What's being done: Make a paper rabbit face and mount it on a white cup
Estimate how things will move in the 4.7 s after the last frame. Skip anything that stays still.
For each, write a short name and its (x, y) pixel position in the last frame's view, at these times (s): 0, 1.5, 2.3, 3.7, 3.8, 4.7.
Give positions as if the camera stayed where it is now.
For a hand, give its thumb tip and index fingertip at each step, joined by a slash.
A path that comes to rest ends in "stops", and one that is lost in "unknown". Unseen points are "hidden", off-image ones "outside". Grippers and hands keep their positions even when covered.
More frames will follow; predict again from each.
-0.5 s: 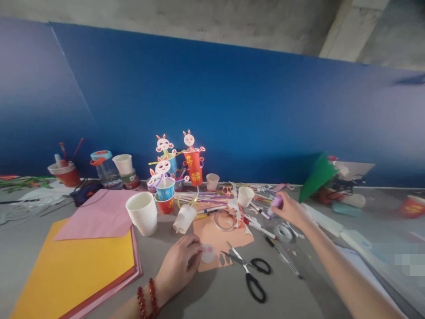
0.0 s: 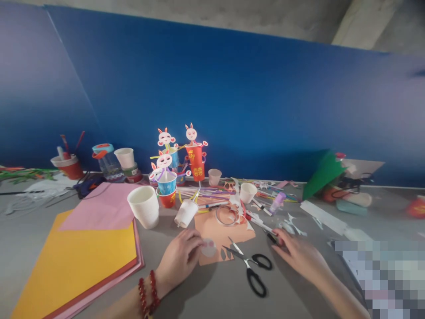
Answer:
thin pen with black grip: (274, 239) (219, 221) (221, 221) (222, 222) (222, 222) (228, 218)
left hand: (198, 246)/(206, 250) (196, 260)/(204, 256) (196, 259)/(206, 255) (196, 258)/(205, 255) (195, 258)/(204, 256) (200, 258)/(210, 251)
right hand: (276, 243)/(272, 237) (211, 240)/(212, 242) (213, 237)/(214, 240) (214, 239)/(214, 240) (214, 239)/(215, 241) (221, 236)/(221, 234)

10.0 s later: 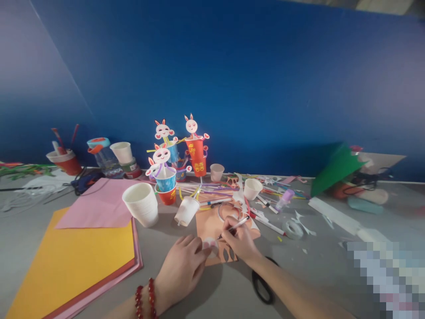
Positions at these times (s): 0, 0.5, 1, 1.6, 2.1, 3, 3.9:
thin pen with black grip: (234, 227) (241, 217) (286, 256) (284, 256) (282, 251) stops
white marker with black tip: (268, 205) (268, 205) (268, 205) (268, 205) (268, 205) (262, 199) (250, 257)
left hand: (204, 258)/(212, 255) (199, 251)/(205, 254) (203, 254)/(204, 245) (206, 254)/(209, 242) (204, 254)/(209, 242) (204, 251)/(208, 240) (220, 271)/(220, 271)
right hand: (224, 232)/(227, 236) (227, 216)/(223, 216) (279, 246)/(263, 236) (287, 246)/(269, 237) (271, 242)/(269, 237) (267, 204)/(262, 204) (229, 266)/(233, 261)

